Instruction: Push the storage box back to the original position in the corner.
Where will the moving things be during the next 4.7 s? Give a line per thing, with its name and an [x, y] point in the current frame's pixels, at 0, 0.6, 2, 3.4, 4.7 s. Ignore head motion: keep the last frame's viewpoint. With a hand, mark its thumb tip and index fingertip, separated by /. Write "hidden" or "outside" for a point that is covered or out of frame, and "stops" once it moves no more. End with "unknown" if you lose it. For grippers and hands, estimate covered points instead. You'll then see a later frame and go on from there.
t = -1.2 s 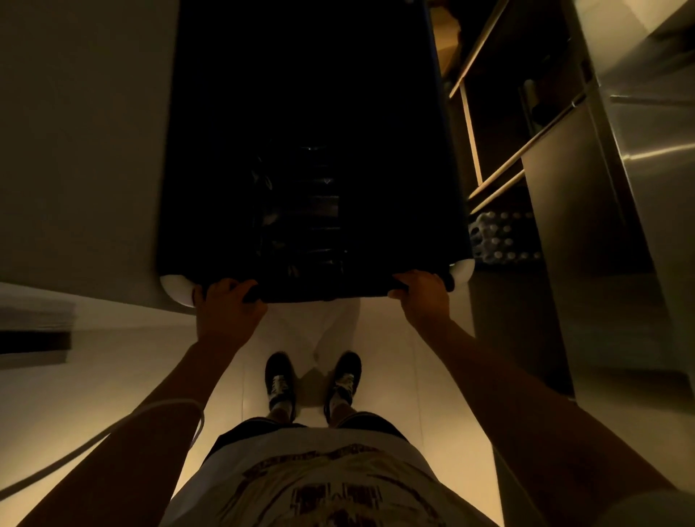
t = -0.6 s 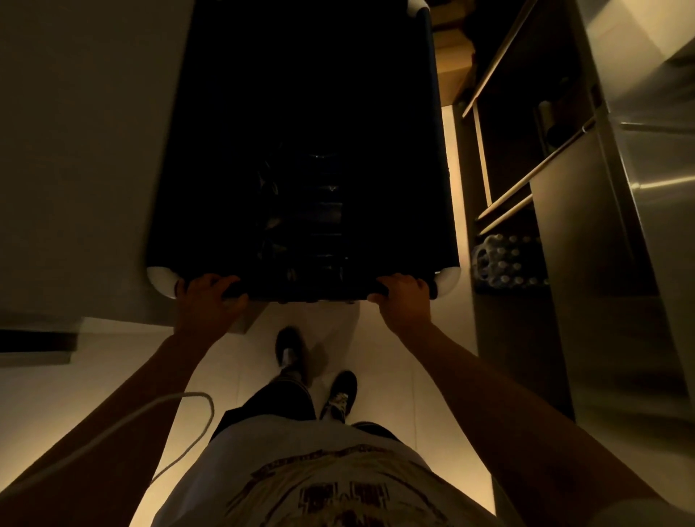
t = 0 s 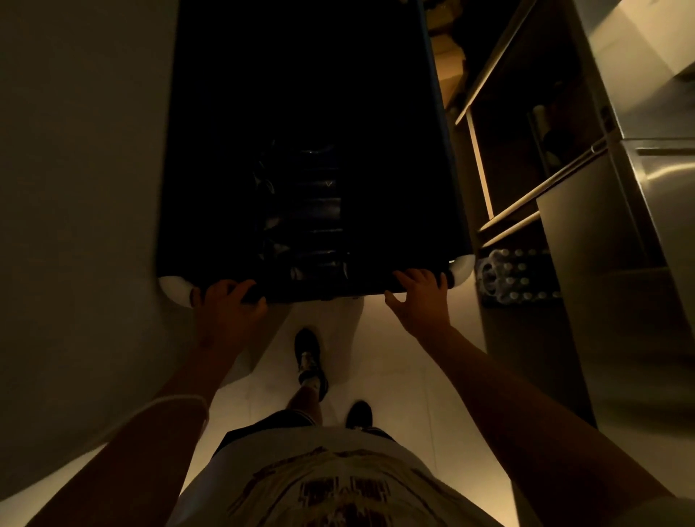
large dark blue fabric storage box: [309, 136] [298, 72] outside outside outside
left hand: [261, 302]/[249, 290] [260, 231]/[251, 221] [261, 88]/[255, 94] [261, 36]/[253, 41] outside
right hand: [386, 293]/[395, 273] [386, 220]/[389, 207] [372, 88]/[372, 87] [363, 31]/[366, 25] outside

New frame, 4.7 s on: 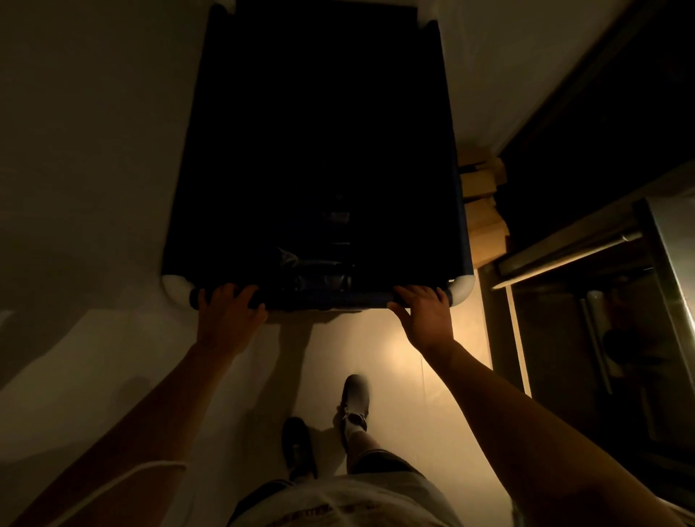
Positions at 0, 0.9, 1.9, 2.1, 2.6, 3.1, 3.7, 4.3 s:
large dark blue fabric storage box: [323, 152] [337, 149] [322, 141] [322, 140] [320, 142] [321, 144] [324, 142] [318, 146]
left hand: [261, 307]/[251, 291] [275, 308]/[263, 291] [295, 285]/[289, 279] [300, 287]/[293, 277] [305, 302]/[293, 285] [305, 303]/[292, 291] stops
right hand: [393, 302]/[397, 287] [392, 302]/[396, 288] [395, 275]/[395, 279] [394, 274]/[394, 280] [388, 296]/[387, 284] [393, 316]/[394, 293] [391, 306]/[387, 291] [390, 307]/[386, 291]

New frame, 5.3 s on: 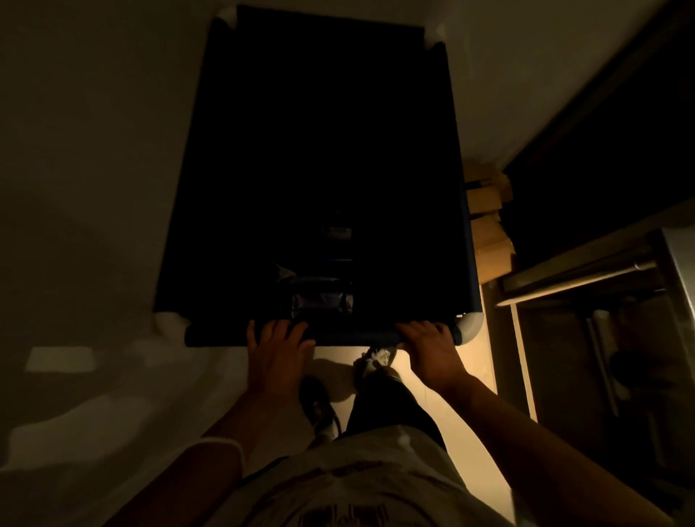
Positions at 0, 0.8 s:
large dark blue fabric storage box: [323, 174] [333, 205]
left hand: [305, 342]/[299, 329] [309, 358]/[301, 335]
right hand: [404, 346]/[396, 326] [422, 368]/[420, 340]

